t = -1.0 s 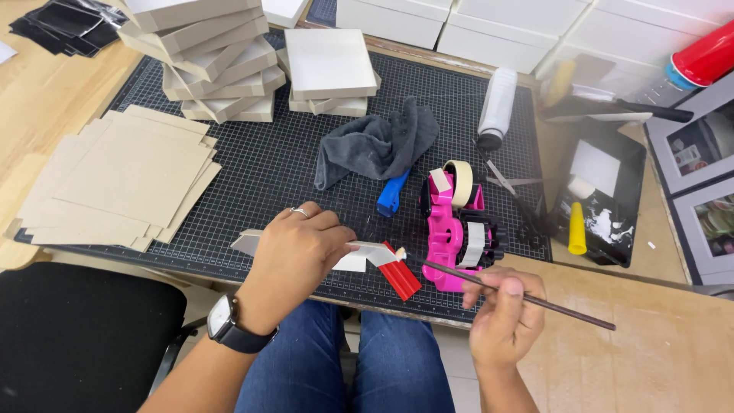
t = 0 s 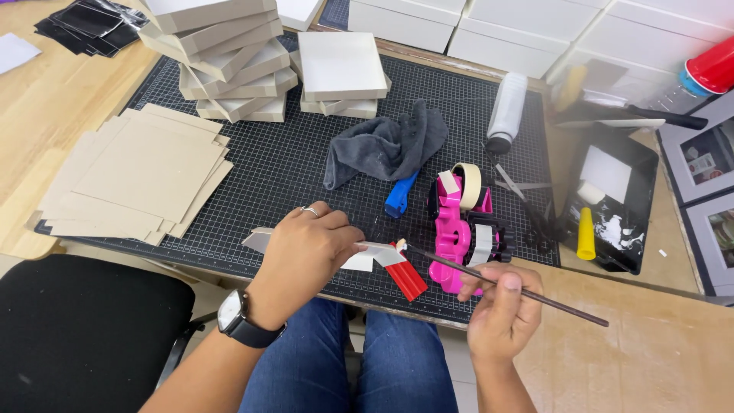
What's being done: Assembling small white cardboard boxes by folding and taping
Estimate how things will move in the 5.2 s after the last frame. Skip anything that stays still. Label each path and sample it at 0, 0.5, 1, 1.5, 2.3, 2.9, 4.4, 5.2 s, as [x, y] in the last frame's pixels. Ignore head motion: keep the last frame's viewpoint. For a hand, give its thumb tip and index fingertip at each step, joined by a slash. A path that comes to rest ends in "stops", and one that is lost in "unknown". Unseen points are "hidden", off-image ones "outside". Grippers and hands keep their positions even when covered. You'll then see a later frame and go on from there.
white and beige cardboard box blank: [325, 248] [325, 246] [327, 225] [330, 228] [336, 231] stops
long brown glue brush: [505, 286] [518, 296] [531, 309] [444, 349] [432, 347] [423, 361] [437, 361] [430, 357]
left hand: [364, 246]/[353, 246] [363, 244]/[350, 245] [329, 199]/[327, 201] [348, 192]/[342, 147] [353, 196]/[347, 152] [354, 197]/[349, 153] stops
right hand: [512, 278]/[492, 275] [529, 289]/[506, 284] [544, 307]/[525, 290] [439, 343]/[423, 328] [427, 341]/[412, 328] [437, 374]/[419, 354] [446, 367]/[428, 352] [422, 352]/[404, 338]

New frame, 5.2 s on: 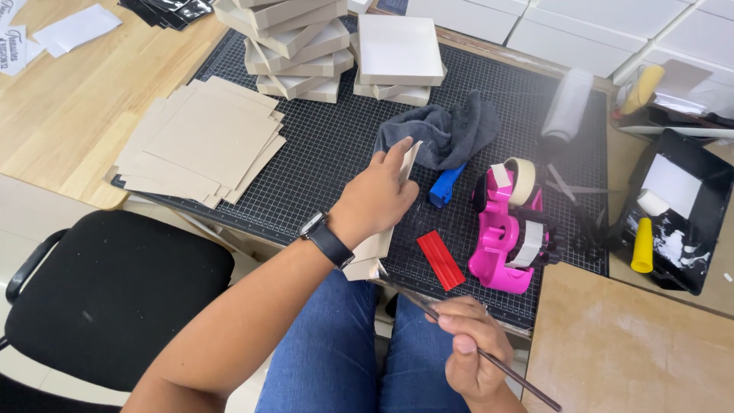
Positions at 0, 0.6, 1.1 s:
long brown glue brush: [470, 342] [536, 352] [688, 276]
left hand: [409, 182]/[407, 138] [408, 186]/[409, 139] [403, 188]/[392, 155]
right hand: [464, 336]/[445, 321] [568, 381]/[547, 354] [680, 268]/[683, 268]

